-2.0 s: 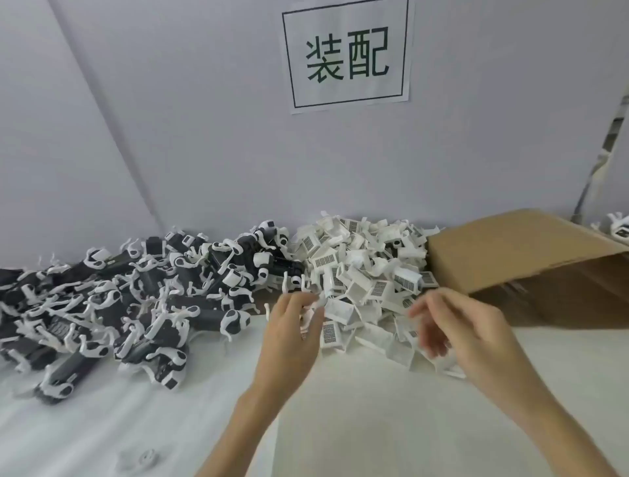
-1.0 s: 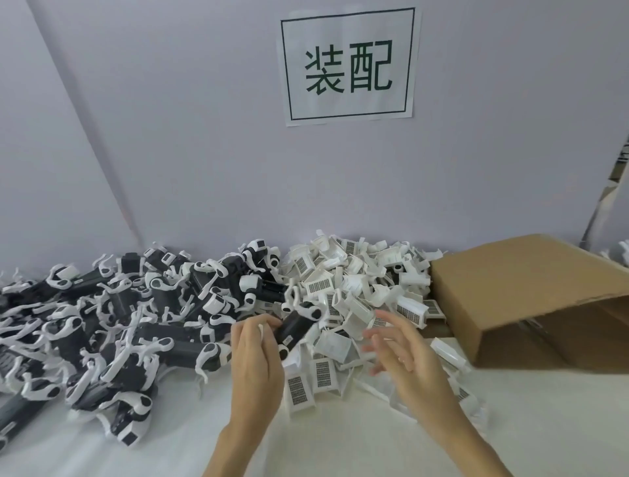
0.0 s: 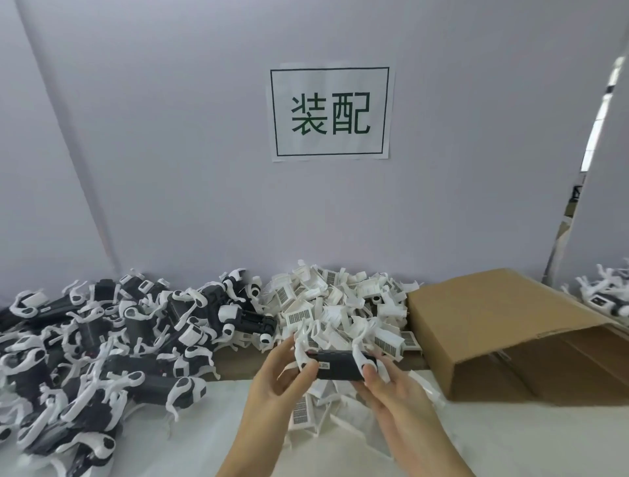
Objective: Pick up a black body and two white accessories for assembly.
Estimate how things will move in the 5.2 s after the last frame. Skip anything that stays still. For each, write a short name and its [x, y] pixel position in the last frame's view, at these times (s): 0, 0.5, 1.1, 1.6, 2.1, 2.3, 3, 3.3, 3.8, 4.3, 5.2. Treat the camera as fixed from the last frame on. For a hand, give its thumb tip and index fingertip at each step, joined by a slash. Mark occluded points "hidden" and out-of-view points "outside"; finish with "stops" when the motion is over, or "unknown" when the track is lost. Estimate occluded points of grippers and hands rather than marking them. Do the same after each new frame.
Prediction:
black and white toy robot dog body: [337, 364] [324, 370] [336, 384] [322, 383] [311, 371] [323, 378] [331, 373] [325, 385] [328, 382] [323, 379] [325, 391]
left hand: [320, 363]/[302, 335] [305, 397]/[292, 346] [284, 383]/[295, 352] [299, 379]/[310, 369] [296, 395]/[305, 360] [316, 395]/[324, 370] [297, 390]/[315, 347] [314, 367]/[324, 360] [279, 363]/[304, 349] [318, 410]/[300, 347] [337, 422]/[310, 350]
right hand: [357, 375]/[347, 353] [340, 401]/[350, 340] [362, 375]/[359, 353] [349, 377]/[339, 377] [340, 386]/[332, 350] [319, 409]/[323, 366] [346, 398]/[338, 369] [338, 400]/[333, 368] [340, 397]/[333, 377] [332, 411]/[349, 354] [344, 395]/[333, 365]

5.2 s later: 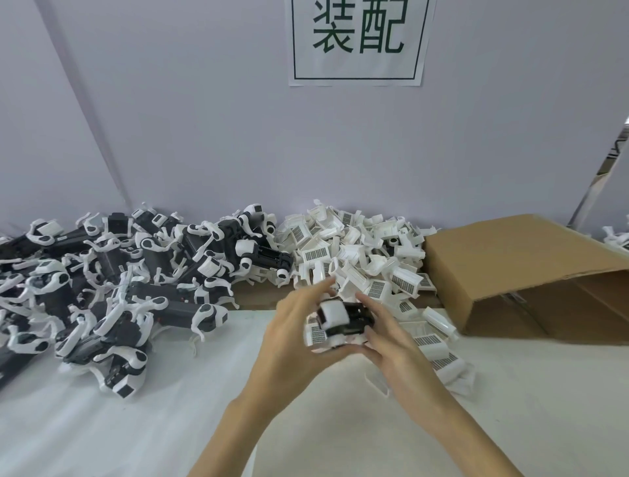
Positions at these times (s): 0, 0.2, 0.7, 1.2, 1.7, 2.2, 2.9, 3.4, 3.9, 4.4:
black and white toy robot dog body: [347, 319] [364, 334] [372, 333] [343, 311] [283, 303] [305, 309] [337, 328] [342, 334] [351, 341] [347, 337]
white plastic cover with barcode: [378, 382] [378, 382] [378, 382] [378, 382] [387, 383] [391, 331] [385, 312] [378, 311] [381, 323] [380, 327]
left hand: [360, 346]/[335, 280] [365, 359]/[365, 291] [339, 342]/[354, 312] [352, 321]/[320, 302] [256, 292]/[272, 299] [278, 293]/[292, 305] [314, 306]/[318, 321] [319, 309]/[329, 319] [329, 311]/[334, 322] [326, 308]/[331, 321]
right hand: [365, 324]/[354, 298] [384, 305]/[365, 308] [386, 305]/[378, 302] [367, 314]/[347, 322] [382, 366]/[362, 371] [386, 319]/[389, 323] [380, 316]/[367, 295] [370, 326]/[372, 298] [386, 303]/[373, 327] [378, 302]/[362, 328]

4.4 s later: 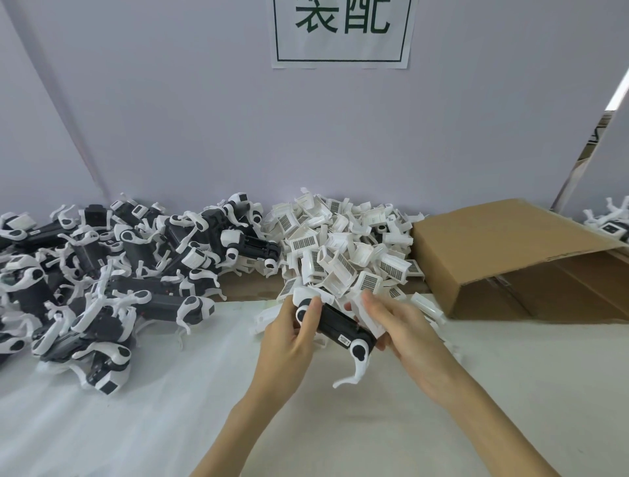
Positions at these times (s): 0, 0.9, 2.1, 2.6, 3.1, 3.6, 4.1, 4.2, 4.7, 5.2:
black and white toy robot dog body: [336, 325] [339, 329] [337, 323] [345, 322] [345, 322] [342, 319] [341, 315] [342, 314] [343, 307] [337, 304]
white plastic cover with barcode: [367, 313] [375, 308] [343, 310] [349, 308] [347, 308] [345, 307] [344, 304] [344, 304] [346, 307] [339, 314]
left hand: [314, 296]/[320, 309] [321, 305]/[321, 313] [316, 296]/[316, 312] [338, 325]/[338, 285] [337, 324]/[339, 286] [335, 319]/[336, 289] [336, 317]/[334, 287] [336, 317]/[334, 287] [339, 324]/[323, 269] [326, 317]/[309, 292]
right hand: [366, 288]/[351, 315] [364, 295]/[352, 301] [332, 339]/[335, 293] [337, 339]/[340, 290] [337, 335]/[336, 289] [336, 331]/[339, 289] [338, 328]/[343, 285] [336, 327]/[338, 284] [353, 314]/[360, 299] [344, 322]/[352, 290]

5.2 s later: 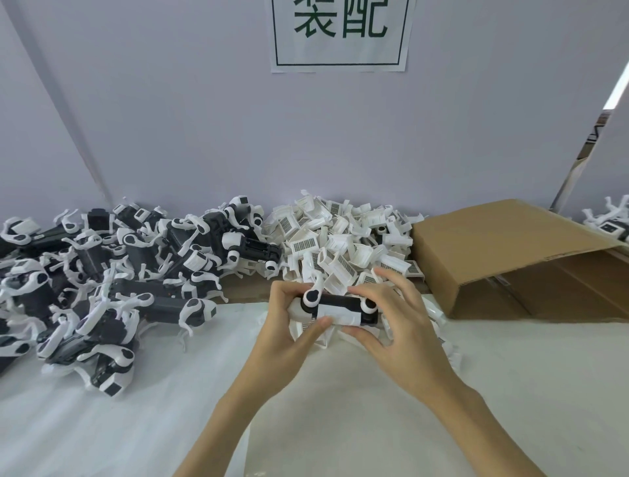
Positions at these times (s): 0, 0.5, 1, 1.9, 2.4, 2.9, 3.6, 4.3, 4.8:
black and white toy robot dog body: [337, 305] [336, 305] [336, 313] [335, 319] [333, 314] [352, 314] [343, 311] [343, 318] [325, 322]
left hand: [326, 317]/[309, 293] [327, 313]/[310, 290] [333, 314]/[312, 294] [340, 329]/[337, 306] [345, 312]/[322, 279] [334, 295]/[347, 286] [332, 315]/[317, 283] [342, 319]/[321, 286] [329, 305]/[316, 310]
right hand: [344, 323]/[352, 291] [342, 319]/[350, 287] [341, 324]/[344, 304] [343, 337]/[337, 297] [341, 329]/[340, 291] [347, 327]/[343, 291] [347, 328]/[351, 295] [355, 315]/[345, 308] [344, 322]/[334, 307]

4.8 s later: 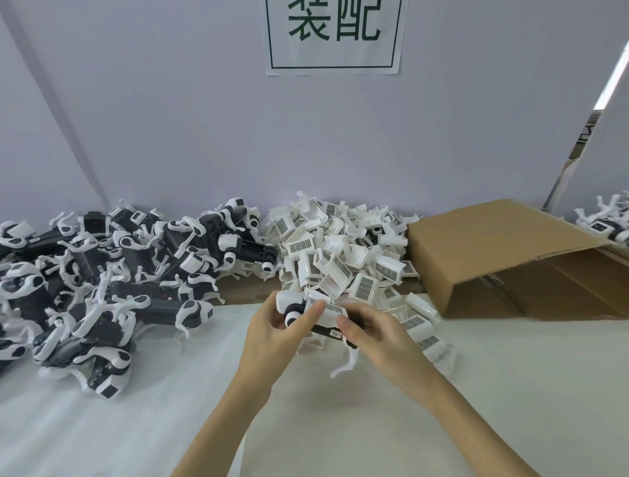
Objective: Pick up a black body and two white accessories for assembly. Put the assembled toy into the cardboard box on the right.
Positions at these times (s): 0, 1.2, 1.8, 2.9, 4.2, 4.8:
black and white toy robot dog body: [320, 322] [419, 209] hidden hidden hidden hidden
black and white toy robot dog body: [253, 251] [253, 251] [253, 251] [320, 294] [330, 309] [327, 316]
left hand: [324, 305]/[311, 310] [284, 289]/[311, 293] [299, 311]/[304, 316] [295, 299]/[319, 262] [313, 306]/[306, 284] [308, 298]/[310, 290]
right hand: [338, 321]/[329, 307] [447, 214]/[415, 223] [375, 286]/[366, 289] [366, 273]/[346, 286] [346, 304]/[350, 284] [364, 295]/[353, 306]

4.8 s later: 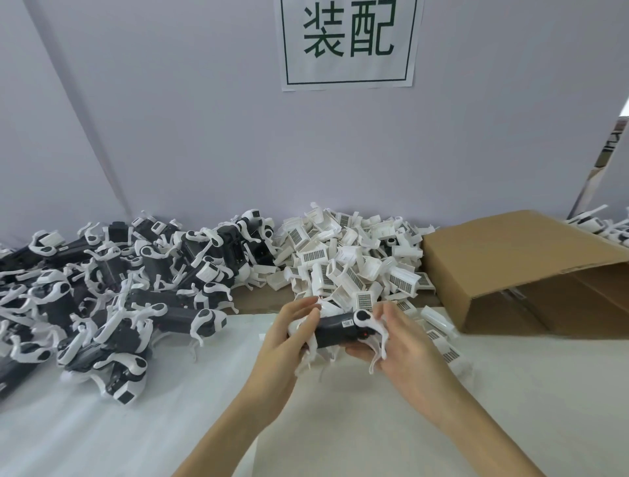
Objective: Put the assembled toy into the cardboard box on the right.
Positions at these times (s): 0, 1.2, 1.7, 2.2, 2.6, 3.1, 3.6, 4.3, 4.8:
black and white toy robot dog body: [339, 329] [343, 337] [323, 348] [331, 329] [338, 322] [349, 319] [339, 319] [322, 329] [336, 343]
left hand: [321, 310]/[323, 302] [343, 327]/[349, 302] [288, 298]/[307, 323] [324, 320]/[315, 299] [320, 325]/[317, 301] [344, 343]/[327, 295] [328, 327]/[322, 298] [304, 316]/[297, 289] [355, 347]/[334, 303]
right hand: [378, 308]/[366, 319] [347, 352]/[339, 310] [314, 369]/[324, 317] [337, 357]/[348, 305] [350, 339]/[369, 287] [367, 312]/[379, 287] [365, 325]/[360, 306] [327, 362]/[342, 311] [332, 370]/[335, 320]

